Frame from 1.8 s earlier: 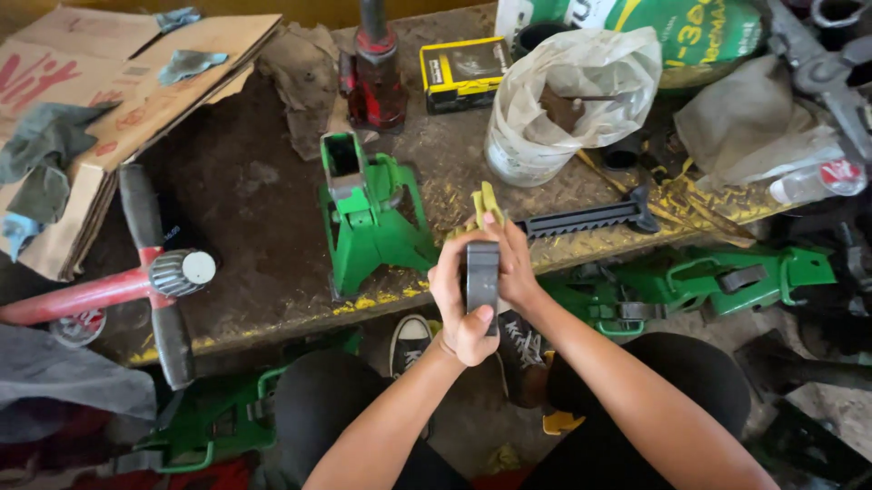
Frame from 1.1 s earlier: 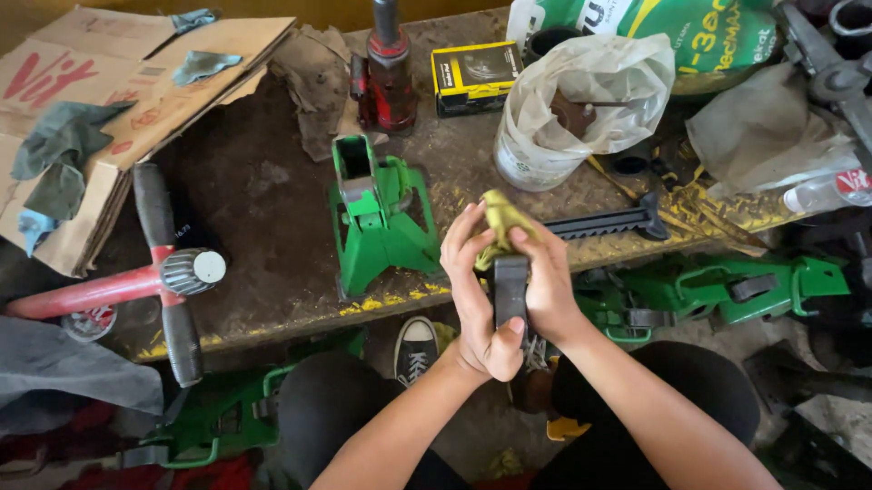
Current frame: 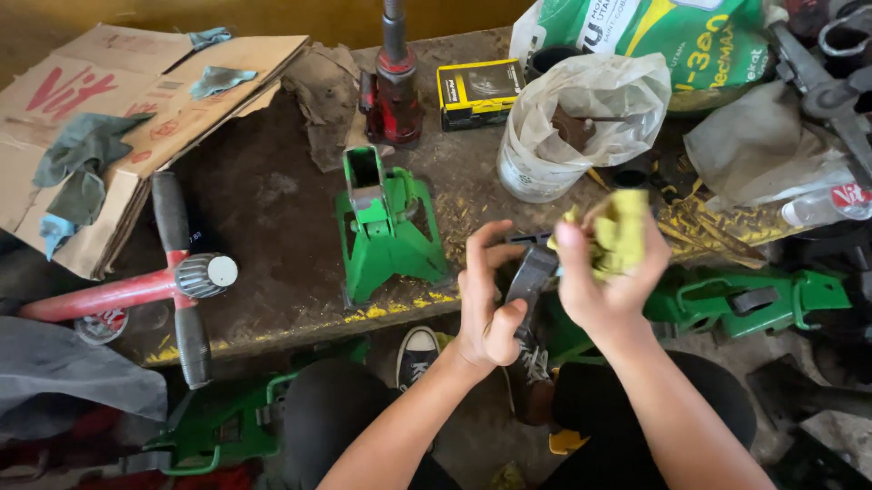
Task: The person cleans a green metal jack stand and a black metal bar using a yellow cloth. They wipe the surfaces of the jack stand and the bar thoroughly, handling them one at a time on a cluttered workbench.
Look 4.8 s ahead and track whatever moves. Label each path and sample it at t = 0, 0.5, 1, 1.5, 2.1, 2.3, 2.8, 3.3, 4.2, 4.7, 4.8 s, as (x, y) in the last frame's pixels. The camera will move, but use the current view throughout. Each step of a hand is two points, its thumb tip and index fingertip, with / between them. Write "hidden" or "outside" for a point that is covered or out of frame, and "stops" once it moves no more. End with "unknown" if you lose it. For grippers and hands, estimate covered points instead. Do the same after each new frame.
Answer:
black toothed metal bar: (529, 282) (517, 276) (505, 271) (509, 263) (515, 258) (498, 247) (491, 218) (511, 243) (513, 245) (513, 234) (513, 236)
yellow cloth bunched with blue rag: (613, 234) (514, 275) (552, 244) (563, 257) (627, 284) (632, 250) (541, 259) (584, 237) (577, 249) (560, 272) (571, 279)
left hand: (521, 304)/(501, 223) (513, 283)/(485, 222) (519, 284)/(486, 214) (496, 265)/(494, 210) (497, 259)/(490, 207) (490, 243)/(473, 204) (509, 238)/(483, 193) (534, 259)/(502, 222) (533, 265)/(510, 228) (522, 253)/(503, 217) (533, 255)/(504, 219)
right hand: (565, 230)/(579, 219) (500, 267)/(494, 227) (523, 223)/(518, 217) (530, 219)/(532, 209) (582, 239)/(571, 267) (655, 221)/(615, 230) (513, 239)/(540, 229) (554, 209)/(557, 221) (553, 237)/(553, 210) (539, 226)/(561, 225) (549, 223)/(568, 228)

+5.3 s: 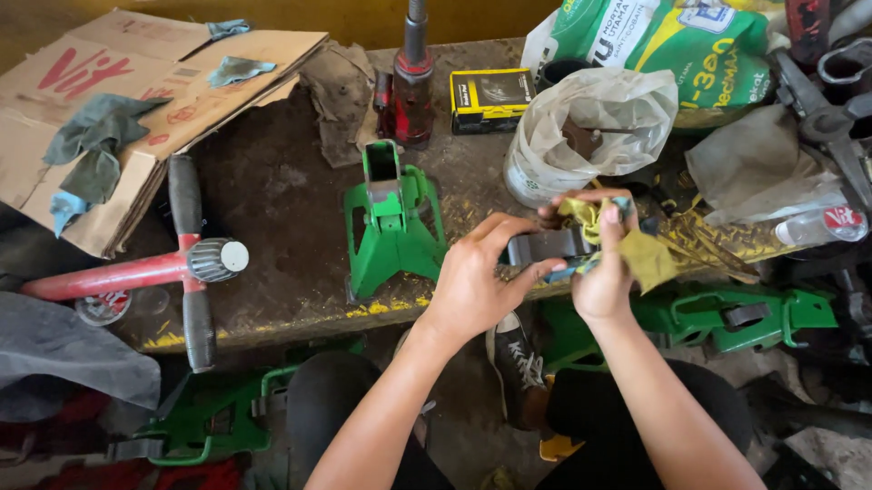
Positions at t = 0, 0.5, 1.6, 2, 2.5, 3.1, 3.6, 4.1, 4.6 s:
black toothed metal bar: (545, 246) (544, 253) (562, 253) (552, 255) (529, 245) (441, 253) (466, 260) stops
yellow cloth bunched with blue rag: (620, 238) (602, 290) (613, 236) (584, 222) (570, 227) (511, 267) (508, 289) (509, 300) (540, 250)
left hand: (560, 270)/(535, 230) (560, 276)/(537, 236) (568, 275)/(545, 237) (572, 270)/(554, 226) (561, 243)/(539, 213) (456, 219)/(455, 214) (470, 227)/(467, 225) (476, 223)/(473, 229) (444, 211)/(450, 219)
right hand: (620, 207)/(588, 206) (601, 225)/(596, 237) (609, 221)/(561, 214) (562, 228)/(537, 223) (542, 238)/(523, 221) (505, 244)/(480, 258) (501, 260)/(493, 271) (500, 268)/(493, 269) (536, 239)/(516, 244)

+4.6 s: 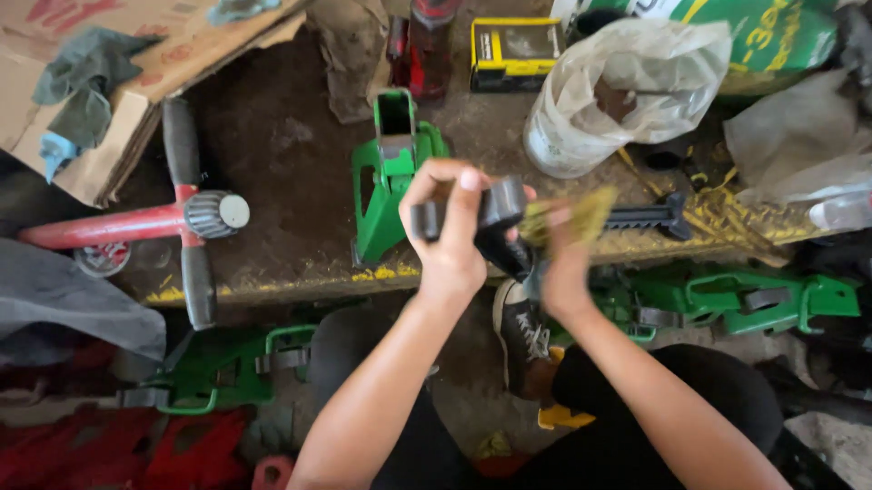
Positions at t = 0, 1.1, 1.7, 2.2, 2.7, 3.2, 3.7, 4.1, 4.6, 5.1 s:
black toothed metal bar: (488, 231) (459, 250) (430, 268) (339, 252) (349, 244) (366, 237) (420, 239) (442, 255) (379, 250) (373, 226)
yellow cloth bunched with blue rag: (565, 222) (525, 331) (521, 343) (488, 317) (495, 284) (508, 281) (558, 288) (536, 311) (554, 275) (494, 307)
left hand: (469, 173)/(473, 183) (325, 154)/(376, 175) (306, 131)/(359, 137) (177, 151)/(226, 153) (187, 158)/(216, 150) (208, 152)/(257, 152) (249, 151)/(383, 142) (365, 158)/(404, 189) (297, 177)/(357, 196) (319, 155)/(351, 171)
right hand: (562, 210)/(539, 214) (544, 255)/(484, 283) (502, 374)/(491, 340) (495, 378)/(463, 325) (472, 336)/(440, 266) (471, 330)/(458, 283) (517, 356)/(491, 291) (537, 355)/(486, 348) (501, 318)/(487, 276) (487, 307)/(463, 235)

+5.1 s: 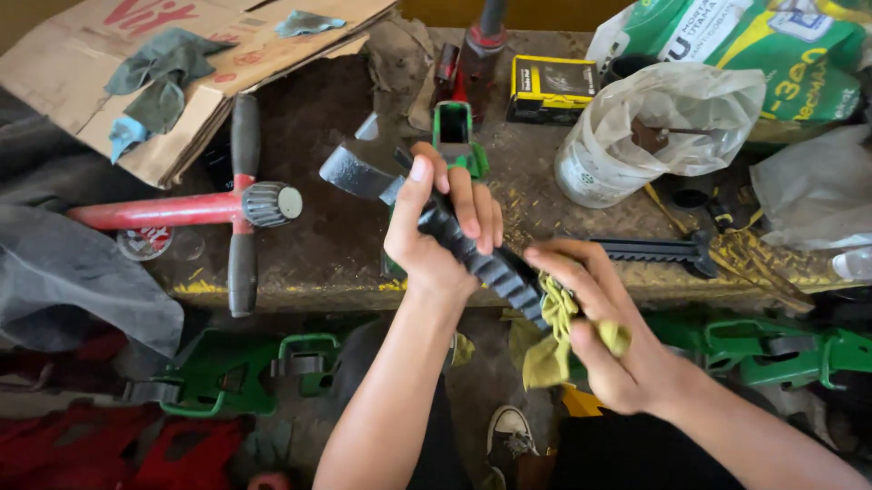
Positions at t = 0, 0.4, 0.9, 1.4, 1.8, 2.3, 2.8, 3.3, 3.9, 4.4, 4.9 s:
black toothed metal bar: (454, 238) (431, 236) (426, 231) (446, 234) (440, 243) (437, 245) (433, 256) (438, 242) (530, 296) (570, 310) (623, 274)
yellow cloth bunched with blue rag: (561, 331) (545, 335) (553, 327) (579, 309) (613, 335) (601, 346) (561, 358) (552, 374) (561, 331) (675, 261) (701, 262)
left hand: (414, 166)/(439, 184) (377, 156)/(405, 181) (367, 155)/(399, 187) (372, 151)/(404, 188) (353, 154)/(393, 187) (358, 149)/(399, 183) (375, 151)/(419, 192) (372, 165)/(443, 175) (478, 219)/(624, 214) (595, 257)/(640, 240) (666, 330)/(650, 240)
right hand: (557, 329)/(531, 258) (523, 352)/(518, 260) (537, 348)/(527, 264) (565, 320)/(540, 253) (606, 337)/(591, 315) (604, 350)/(573, 315) (559, 360)/(545, 324) (568, 381)/(529, 342) (564, 331)/(559, 306) (663, 253)/(686, 227) (687, 248)/(676, 232)

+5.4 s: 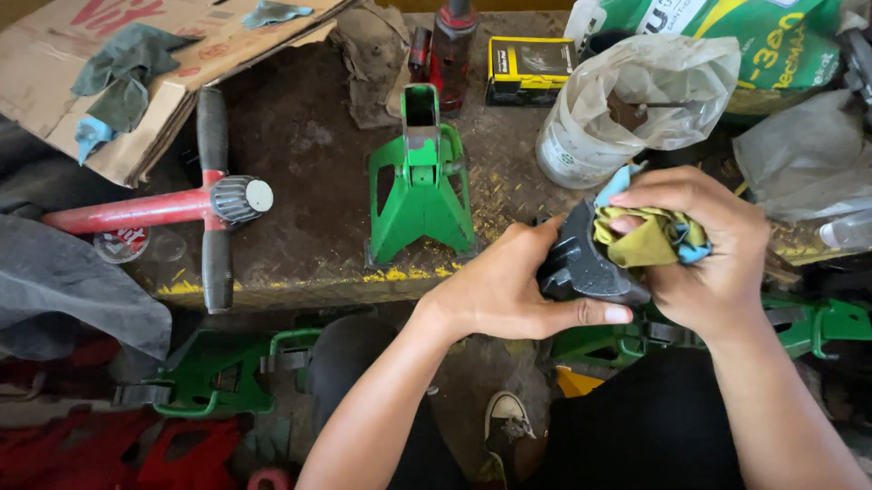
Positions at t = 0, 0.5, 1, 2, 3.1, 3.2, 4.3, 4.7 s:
black toothed metal bar: (586, 261) (577, 256) (554, 215) (542, 303) (542, 323) (529, 322) (533, 284) (533, 277)
yellow cloth bunched with blue rag: (647, 231) (657, 259) (657, 232) (679, 213) (591, 252) (567, 275) (587, 240) (576, 259)
left hand: (616, 327)/(595, 250) (616, 322)/(589, 240) (600, 261)/(544, 192) (585, 220)/(604, 188) (527, 196)/(597, 233) (503, 187)/(584, 202) (521, 190)/(549, 167) (519, 190)/(545, 163)
right hand: (622, 221)/(624, 200) (624, 252)/(618, 233) (646, 229)/(645, 201) (638, 233)/(697, 190) (579, 220)/(583, 199) (552, 270)/(550, 242) (563, 223)/(589, 197) (560, 234)/(573, 213)

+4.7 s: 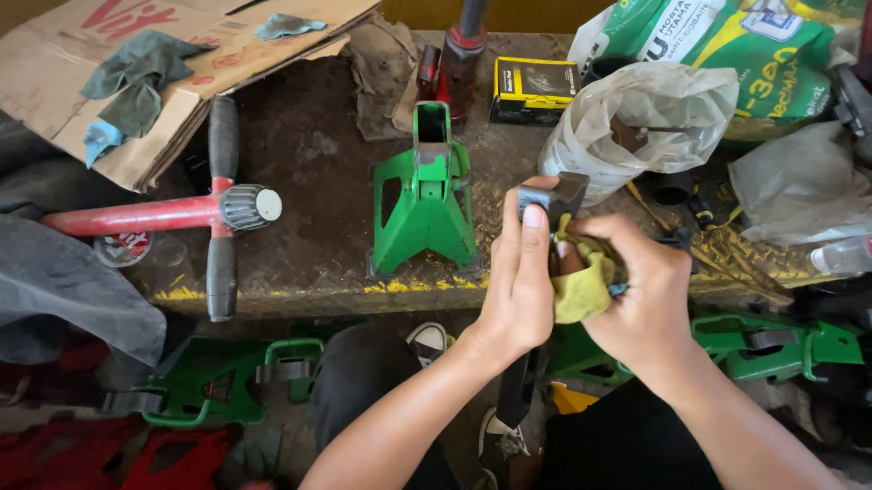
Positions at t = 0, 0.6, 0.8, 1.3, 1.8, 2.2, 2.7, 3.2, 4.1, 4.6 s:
black toothed metal bar: (541, 293) (537, 286) (539, 280) (490, 269) (434, 232) (444, 246) (444, 258) (448, 268) (450, 271) (464, 272)
yellow cloth bunched with blue rag: (582, 276) (568, 266) (575, 265) (530, 343) (562, 371) (565, 368) (584, 312) (546, 292) (516, 354) (523, 385)
left hand: (530, 208)/(553, 184) (522, 205)/(543, 179) (531, 204)/(548, 177) (453, 174)/(480, 148) (319, 173)/(378, 122) (318, 185)/(379, 129) (308, 168)/(398, 165) (323, 161)/(402, 191) (336, 154)/(398, 150) (368, 154)/(429, 152)
right hand: (566, 251)/(579, 232) (547, 281)/(567, 214) (561, 275)/(591, 207) (531, 349)/(515, 294) (541, 383)/(529, 349) (560, 390)/(542, 354) (543, 316)/(531, 293) (514, 311)/(489, 335) (524, 263)/(486, 333) (525, 306)/(499, 353)

